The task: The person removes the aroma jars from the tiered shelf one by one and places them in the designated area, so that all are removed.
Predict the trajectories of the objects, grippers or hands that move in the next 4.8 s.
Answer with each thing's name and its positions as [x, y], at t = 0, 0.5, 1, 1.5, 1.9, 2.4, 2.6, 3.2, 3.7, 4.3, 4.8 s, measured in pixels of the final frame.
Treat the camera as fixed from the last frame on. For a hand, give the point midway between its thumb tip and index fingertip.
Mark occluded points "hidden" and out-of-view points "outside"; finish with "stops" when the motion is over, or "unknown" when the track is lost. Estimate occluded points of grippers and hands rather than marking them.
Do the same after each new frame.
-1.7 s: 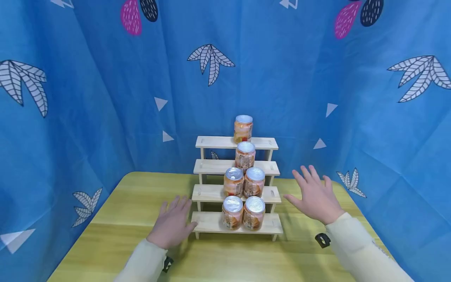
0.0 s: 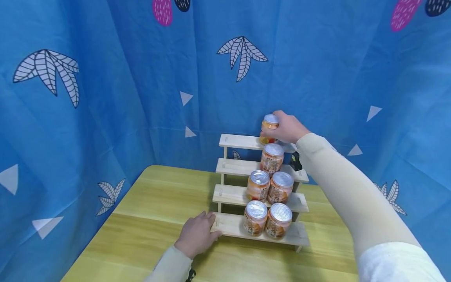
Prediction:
orange aroma jar with silver lid: [269, 128] [283, 128] [317, 133] [335, 161] [327, 184] [316, 204] [316, 206] stops
right hand: [267, 124] [281, 122] [313, 126] [332, 154] [323, 180] [314, 200] [312, 203] [310, 193] [312, 169] [292, 156] [276, 153]

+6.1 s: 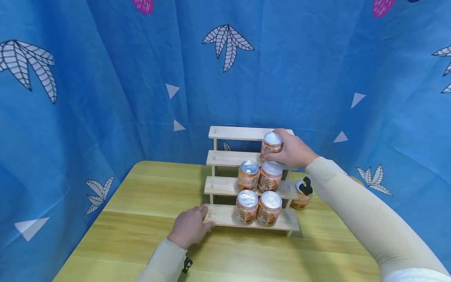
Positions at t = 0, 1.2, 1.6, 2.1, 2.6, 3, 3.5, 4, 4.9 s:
orange aroma jar with silver lid: [272, 146] [307, 152] [313, 157] [317, 165] [319, 171] [321, 175] [323, 183] [321, 190] [319, 194]
right hand: [268, 144] [304, 146] [310, 154] [314, 161] [317, 167] [319, 171] [321, 179] [318, 186] [317, 189]

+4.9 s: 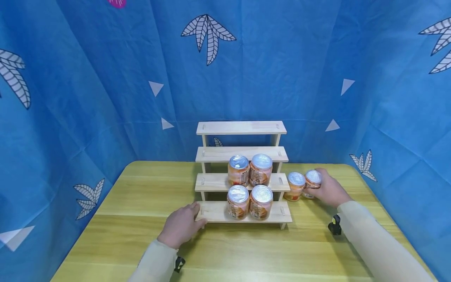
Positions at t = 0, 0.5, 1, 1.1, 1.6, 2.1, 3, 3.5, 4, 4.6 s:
orange aroma jar with silver lid: [261, 169] [261, 169] [261, 169] [261, 169] [261, 169] [261, 169] [261, 170] [263, 171] [269, 170] [281, 169]
right hand: [309, 179] [311, 175] [303, 161] [297, 159] [281, 155] [269, 160] [256, 165] [259, 165] [265, 164] [277, 162]

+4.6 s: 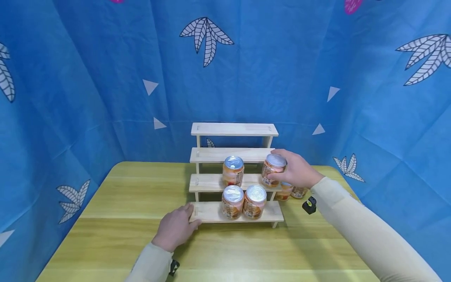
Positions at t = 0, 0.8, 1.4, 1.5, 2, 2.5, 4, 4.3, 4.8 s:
orange aroma jar with silver lid: [273, 170] [288, 167] [305, 163] [310, 163] [326, 163] [329, 167] [320, 183] stops
right hand: [269, 163] [284, 160] [301, 157] [306, 156] [322, 155] [324, 160] [316, 178] [315, 179] [309, 171]

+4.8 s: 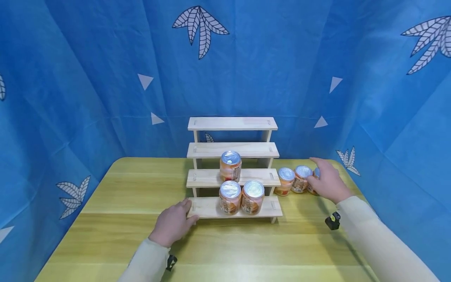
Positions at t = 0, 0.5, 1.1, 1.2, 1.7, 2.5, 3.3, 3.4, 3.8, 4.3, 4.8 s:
orange aroma jar with silver lid: [252, 197] [252, 197] [252, 197] [252, 197] [254, 197] [265, 194] [275, 193] [275, 193] [280, 194] [282, 195] [286, 196]
right hand: [310, 166] [279, 177] [253, 190] [252, 191] [254, 192] [263, 189] [273, 188] [273, 188] [278, 187] [280, 190] [284, 191]

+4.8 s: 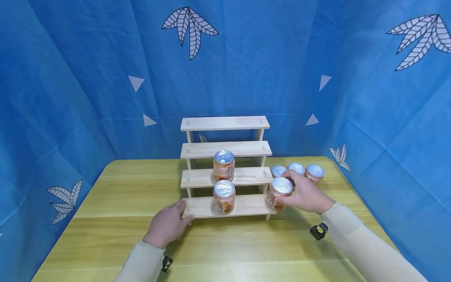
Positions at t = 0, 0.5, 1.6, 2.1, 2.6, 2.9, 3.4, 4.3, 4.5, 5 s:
orange aroma jar with silver lid: [279, 193] [286, 189] [282, 195] [277, 204] stops
orange aroma jar with silver lid: [223, 165] [223, 165] [223, 165] [223, 165] [223, 165] [223, 165] [223, 165] [225, 166] [232, 166] [249, 169]
right hand: [278, 189] [284, 185] [281, 180] [257, 170] [238, 171] [234, 171] [228, 165] [226, 164] [232, 164] [248, 166]

